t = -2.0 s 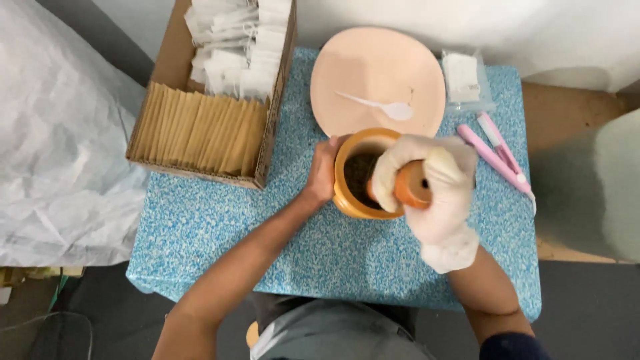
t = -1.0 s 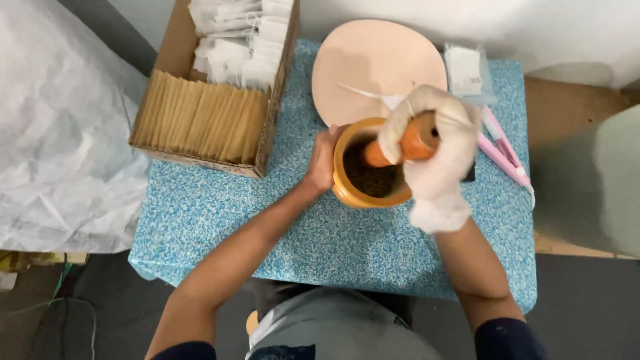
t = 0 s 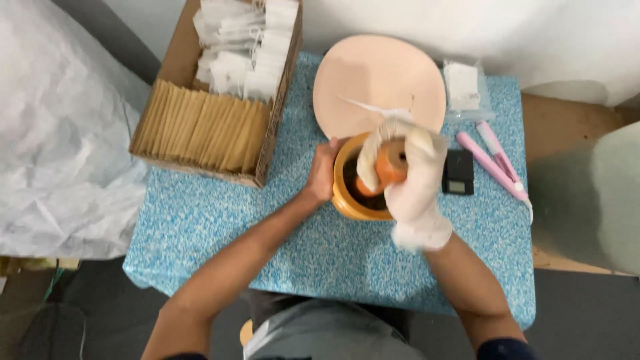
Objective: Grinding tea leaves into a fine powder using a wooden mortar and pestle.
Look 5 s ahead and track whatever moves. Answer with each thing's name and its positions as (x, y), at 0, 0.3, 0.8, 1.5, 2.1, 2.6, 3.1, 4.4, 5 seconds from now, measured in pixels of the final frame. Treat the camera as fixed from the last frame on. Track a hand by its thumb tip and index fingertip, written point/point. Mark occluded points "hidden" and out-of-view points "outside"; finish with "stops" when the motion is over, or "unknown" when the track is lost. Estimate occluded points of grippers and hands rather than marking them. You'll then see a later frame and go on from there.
orange wooden pestle: (386, 170) (410, 156) (408, 155) (409, 169) (406, 163) (393, 164) (403, 184) (402, 179) (412, 155)
left hand: (336, 132)/(355, 164) (336, 128)/(362, 160) (338, 132)/(361, 165) (336, 132)/(365, 163) (336, 126)/(354, 156) (338, 132)/(362, 164) (341, 131)/(366, 163) (338, 131)/(364, 160) (335, 127)/(370, 149)
right hand: (431, 127)/(369, 171) (438, 107)/(388, 159) (426, 104)/(383, 158) (422, 114)/(388, 174) (454, 121)/(387, 167) (437, 115)/(377, 160) (411, 119)/(378, 177) (392, 132)/(380, 171) (475, 97)/(415, 161)

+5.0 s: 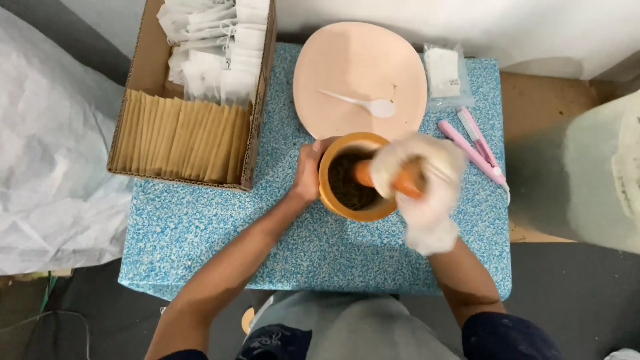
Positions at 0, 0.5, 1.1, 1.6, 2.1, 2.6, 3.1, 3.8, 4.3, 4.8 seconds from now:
orange wooden pestle: (392, 177) (369, 161) (368, 170) (389, 170) (370, 167) (388, 172) (383, 174) (374, 168) (378, 173) (379, 193)
left hand: (318, 131)/(353, 149) (315, 143)/(354, 148) stops
right hand: (450, 124)/(396, 179) (380, 128)/(355, 158) (418, 165)/(386, 211) (420, 170)/(415, 209) (388, 165)/(396, 190) (418, 139)/(405, 195) (431, 179)/(392, 204) (385, 157)/(382, 184) (405, 141)/(381, 186) (410, 183)/(383, 221)

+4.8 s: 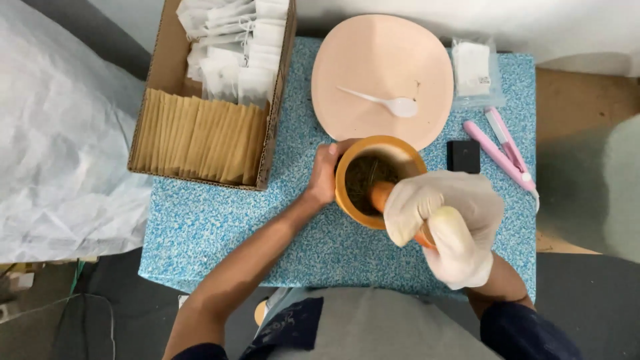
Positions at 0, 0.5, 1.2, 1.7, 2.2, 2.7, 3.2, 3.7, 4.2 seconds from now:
orange wooden pestle: (400, 211) (396, 201) (398, 184) (421, 183) (393, 185) (401, 179) (416, 190) (419, 195) (393, 179)
right hand: (435, 206)/(403, 239) (403, 171)/(378, 216) (439, 148)/(388, 192) (478, 146)/(408, 193) (441, 145)/(370, 189) (447, 140)/(390, 194) (442, 143)/(401, 205) (424, 170)/(408, 212) (452, 145)/(377, 194)

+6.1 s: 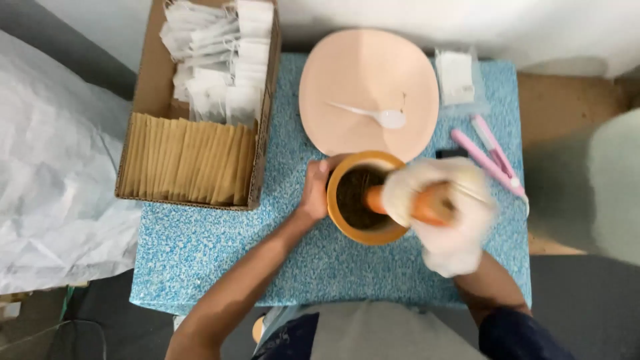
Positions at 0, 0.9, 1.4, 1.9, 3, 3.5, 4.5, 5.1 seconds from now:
orange wooden pestle: (412, 202) (404, 190) (408, 214) (398, 194) (416, 209) (419, 212) (424, 213) (406, 201)
right hand: (416, 190)/(408, 210) (441, 157)/(379, 209) (438, 175)/(377, 228) (453, 169)/(380, 213) (465, 179)/(400, 227) (445, 168)/(377, 225) (396, 209)/(395, 218) (411, 190)/(392, 219)

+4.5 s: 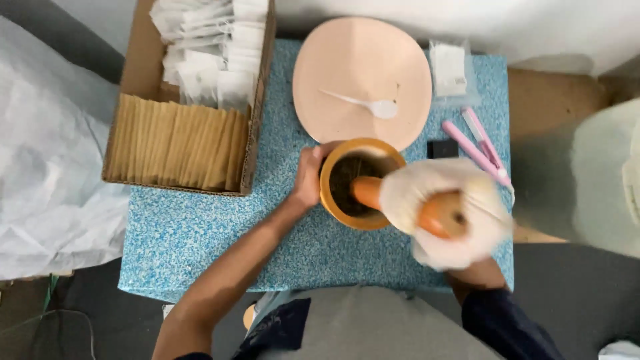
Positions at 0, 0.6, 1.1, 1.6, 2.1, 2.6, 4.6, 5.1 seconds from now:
orange wooden pestle: (414, 205) (397, 193) (415, 212) (387, 193) (444, 205) (451, 186) (434, 198) (420, 211)
left hand: (319, 148)/(353, 152) (321, 153)/(357, 151) (321, 150)/(358, 148) (321, 151)/(355, 151) (333, 154)/(355, 151) (322, 147)/(356, 148) (320, 145)/(347, 147) (311, 145)/(344, 144)
right hand: (388, 201)/(386, 210) (403, 182)/(383, 210) (400, 222)/(401, 221) (384, 202)/(404, 177) (486, 143)/(474, 131) (424, 151)/(420, 139) (453, 200)/(482, 171) (362, 187)/(461, 179)

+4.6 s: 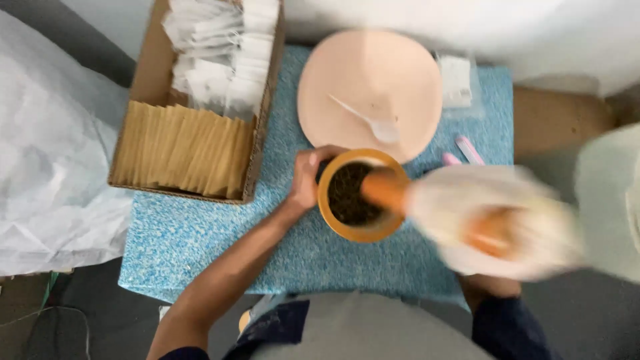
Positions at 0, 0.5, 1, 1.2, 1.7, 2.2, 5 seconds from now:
orange wooden pestle: (436, 211) (421, 223) (461, 226) (407, 195) (389, 205) (381, 209) outside
left hand: (323, 152)/(350, 154) (315, 152)/(348, 152) (321, 156)/(354, 155) (324, 156)/(357, 153) (321, 154)/(359, 155) (315, 152)/(360, 156) (317, 252)/(342, 233)
right hand: (455, 214)/(485, 186) (363, 195)/(464, 193) (488, 245)/(476, 260) (443, 182)/(430, 202) (423, 220)/(393, 217) (424, 186)/(360, 228) outside

